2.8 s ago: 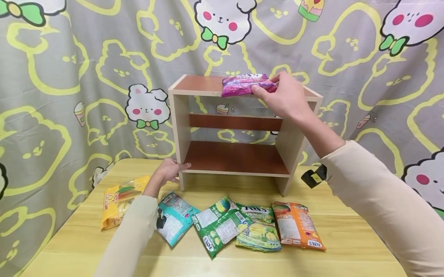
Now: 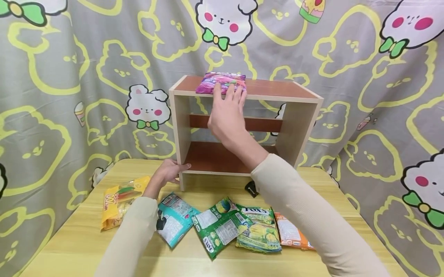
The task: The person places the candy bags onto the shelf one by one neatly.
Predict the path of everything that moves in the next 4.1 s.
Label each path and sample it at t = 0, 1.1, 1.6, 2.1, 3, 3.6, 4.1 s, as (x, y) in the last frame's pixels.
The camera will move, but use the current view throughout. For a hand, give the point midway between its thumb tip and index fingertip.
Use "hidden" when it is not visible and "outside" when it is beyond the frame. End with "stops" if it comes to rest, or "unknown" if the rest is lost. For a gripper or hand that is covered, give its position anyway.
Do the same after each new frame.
purple candy bag: (222, 82) (200, 80) stops
right hand: (216, 95) (194, 94) unknown

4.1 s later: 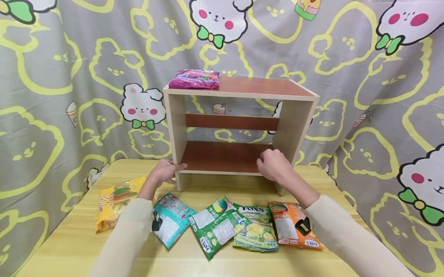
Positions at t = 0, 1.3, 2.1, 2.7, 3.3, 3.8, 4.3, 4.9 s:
orange Fox's Fruits candy bag: (293, 225) (293, 225) (294, 224) (294, 224) (294, 222) (297, 219) (309, 210) (317, 200)
right hand: (262, 165) (301, 211) (303, 220) (302, 221) (302, 221) (306, 216) (316, 199) (321, 190)

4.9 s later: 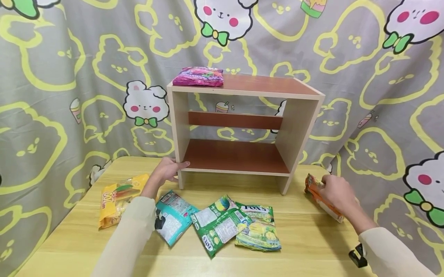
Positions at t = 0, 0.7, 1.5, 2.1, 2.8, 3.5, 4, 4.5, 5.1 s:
orange Fox's Fruits candy bag: (321, 200) (317, 206) (311, 214) (314, 211) (312, 210) (311, 209) (313, 210) stops

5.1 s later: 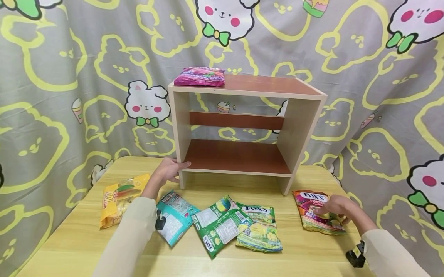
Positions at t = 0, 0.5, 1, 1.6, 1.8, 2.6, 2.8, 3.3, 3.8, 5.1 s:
orange Fox's Fruits candy bag: (318, 212) (318, 212) (317, 211) (316, 209) (315, 208) (314, 205) (314, 205) (313, 205) (313, 205) (285, 190)
right hand: (323, 209) (324, 211) (323, 211) (326, 203) (326, 204) (322, 203) (321, 202) (321, 201) (321, 200) (290, 182)

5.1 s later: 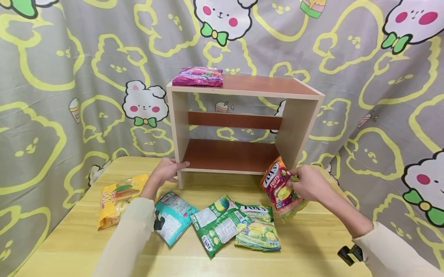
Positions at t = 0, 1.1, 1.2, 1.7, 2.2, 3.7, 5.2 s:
orange Fox's Fruits candy bag: (283, 189) (261, 144) (260, 137) (268, 95) (275, 81) (266, 79) (264, 79)
right hand: (288, 181) (267, 129) (267, 121) (279, 74) (292, 64) (280, 84) (268, 95)

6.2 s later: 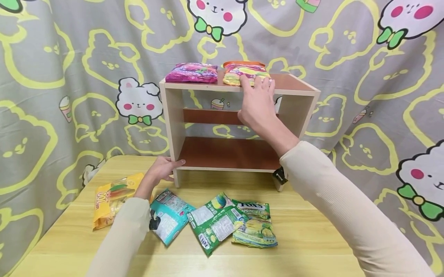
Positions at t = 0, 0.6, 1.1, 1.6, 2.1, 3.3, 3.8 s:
right hand: (243, 92) (238, 90) (237, 90) (236, 92) (239, 89) (257, 147) (267, 181)

